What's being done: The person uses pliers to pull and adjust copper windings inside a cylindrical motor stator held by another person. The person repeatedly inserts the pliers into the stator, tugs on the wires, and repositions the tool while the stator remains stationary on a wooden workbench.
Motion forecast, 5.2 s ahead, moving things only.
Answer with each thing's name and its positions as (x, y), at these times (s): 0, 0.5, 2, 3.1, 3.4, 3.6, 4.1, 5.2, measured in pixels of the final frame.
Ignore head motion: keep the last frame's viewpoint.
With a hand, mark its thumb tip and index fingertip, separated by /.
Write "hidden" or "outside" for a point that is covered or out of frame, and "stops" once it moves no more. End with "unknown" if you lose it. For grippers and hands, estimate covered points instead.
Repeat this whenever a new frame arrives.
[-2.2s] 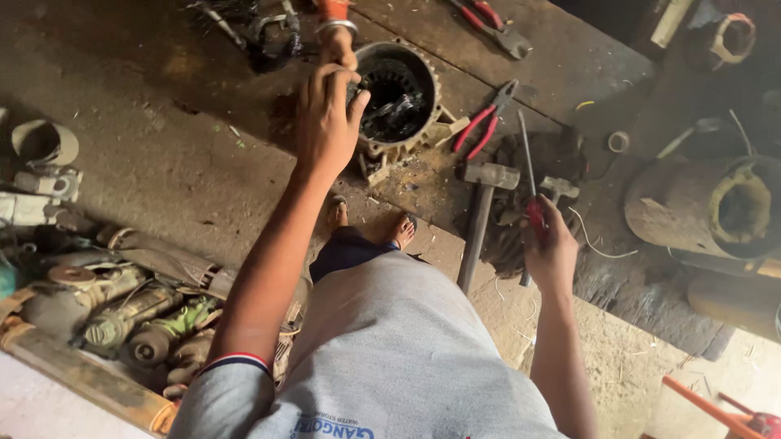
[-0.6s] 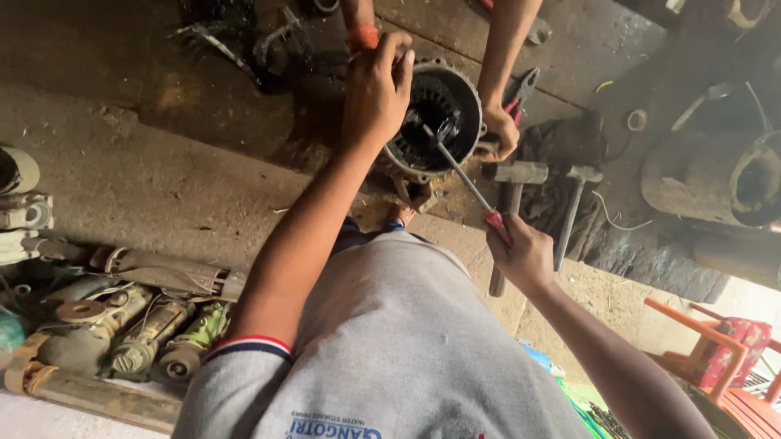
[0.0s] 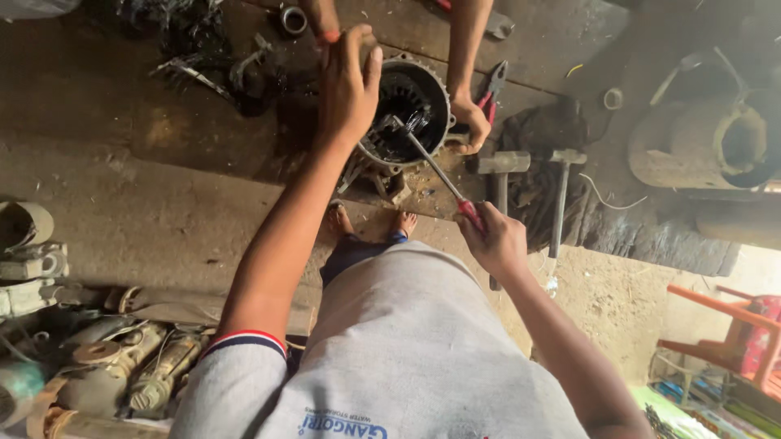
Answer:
red-handled screwdriver: (447, 182) (451, 181) (443, 188) (440, 184) (437, 182) (441, 180) (483, 240) (301, 122)
small metal-handled hammer: (561, 195) (565, 178) (503, 253) (555, 304) (548, 229) (561, 184) (547, 165) (547, 165)
red-handled pliers: (491, 98) (491, 98) (491, 98) (491, 98) (491, 98) (491, 98) (487, 99) (469, 204)
left hand: (384, 42)/(371, 18) (480, 215)/(476, 214) (464, 205)/(445, 211) (459, 205)/(445, 211) (457, 202)/(445, 206) (459, 200)/(447, 205) (503, 237)/(496, 231) (296, 124)/(290, 99)
right hand: (462, 219)/(473, 215) (556, 199)/(582, 186) (526, 283)/(524, 281) (530, 266)/(532, 260) (539, 248)/(545, 246) (557, 209)/(566, 214) (475, 132)/(492, 120) (468, 242)/(459, 201)

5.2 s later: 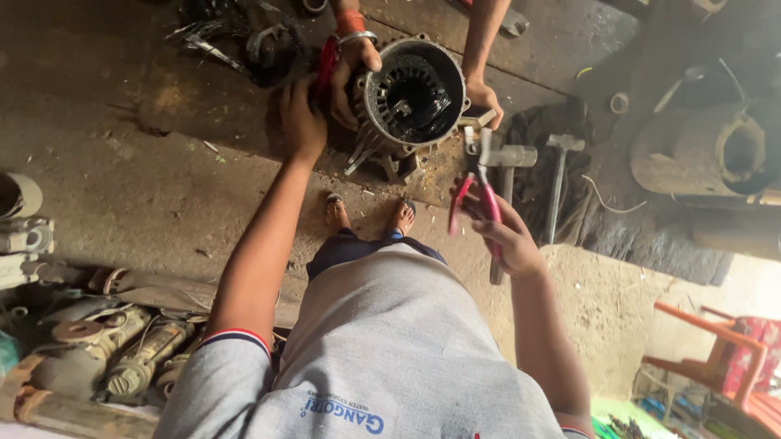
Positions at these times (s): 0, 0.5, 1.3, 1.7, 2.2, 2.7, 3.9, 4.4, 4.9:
red-handled pliers: (476, 185) (447, 147) (456, 132) (449, 161) (463, 156) (472, 130) (429, 130) (432, 151) (436, 157)
bundle of dark winding wires: (427, 115) (427, 115) (432, 97) (441, 112) (438, 111) (429, 101) (419, 100) (426, 111) (432, 115)
left hand: (315, 97)/(312, 71) (401, 28)/(392, 2) (389, 17)/(388, 1) (394, 17)/(392, 5) (388, 19)/(388, 11) (385, 21)/(386, 13) (377, 18)/(379, 11) (377, 6)/outside (395, 95)/(399, 82)
right hand: (472, 220)/(467, 183) (466, 186)/(473, 170) (467, 160)/(475, 165) (451, 192)/(453, 185) (467, 184)/(476, 164) (486, 162)/(513, 126) (453, 170)/(469, 185) (437, 181)/(427, 174) (438, 189)/(428, 185)

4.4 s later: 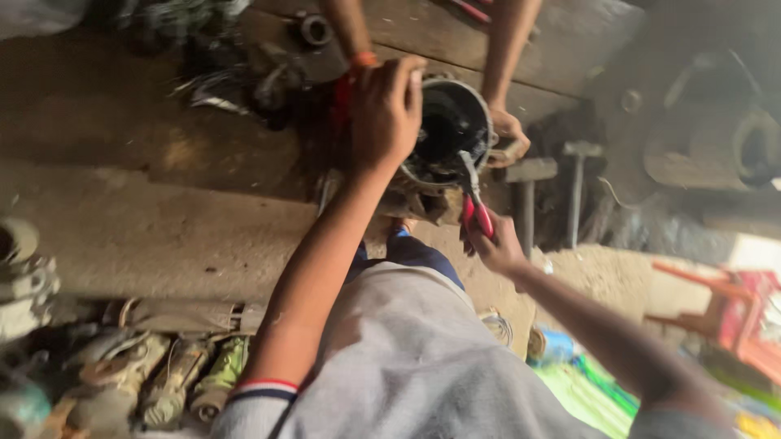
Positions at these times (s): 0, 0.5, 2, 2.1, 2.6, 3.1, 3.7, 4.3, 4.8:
red-handled pliers: (475, 205) (467, 196) (481, 211) (482, 201) (530, 258) (516, 238) (487, 213) (499, 209) (503, 221)
bundle of dark winding wires: (456, 151) (461, 152) (474, 179) (477, 172) (482, 156) (454, 172) (447, 168) (461, 180) (464, 194)
left hand: (417, 69)/(418, 59) (438, 159)/(443, 146) (434, 184)/(445, 166) (441, 188)/(450, 168) (483, 166)/(465, 165) (454, 188)/(436, 190) (443, 191)/(426, 189) (471, 220)/(432, 179) (441, 217)/(445, 193)
right hand: (472, 222)/(461, 213) (470, 225)/(460, 221) (472, 217)/(486, 189) (472, 213)/(489, 185) (511, 280)/(516, 262) (512, 262)/(506, 239) (498, 224)/(482, 214) (504, 227)/(491, 235) (509, 248)/(501, 248)

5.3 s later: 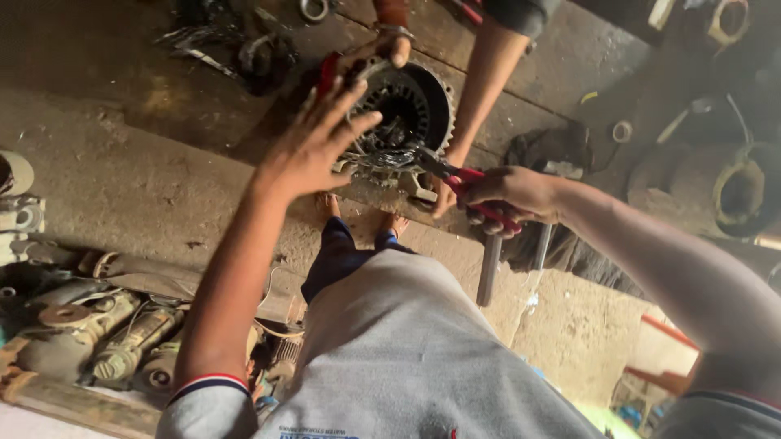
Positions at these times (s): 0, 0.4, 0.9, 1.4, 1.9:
red-handled pliers: (459, 180) (450, 196) (448, 181) (452, 161) (450, 172)
bundle of dark winding wires: (388, 159) (408, 147) (396, 157) (399, 157) (408, 157)
left hand: (357, 169)/(374, 119) (394, 129)/(384, 125) (383, 164)/(373, 144) (383, 177)/(364, 148) (399, 169)/(392, 145)
right hand: (466, 195)/(467, 208) (461, 208)/(444, 205) (459, 200)/(452, 211) (457, 181)/(463, 182) (456, 186)/(464, 174)

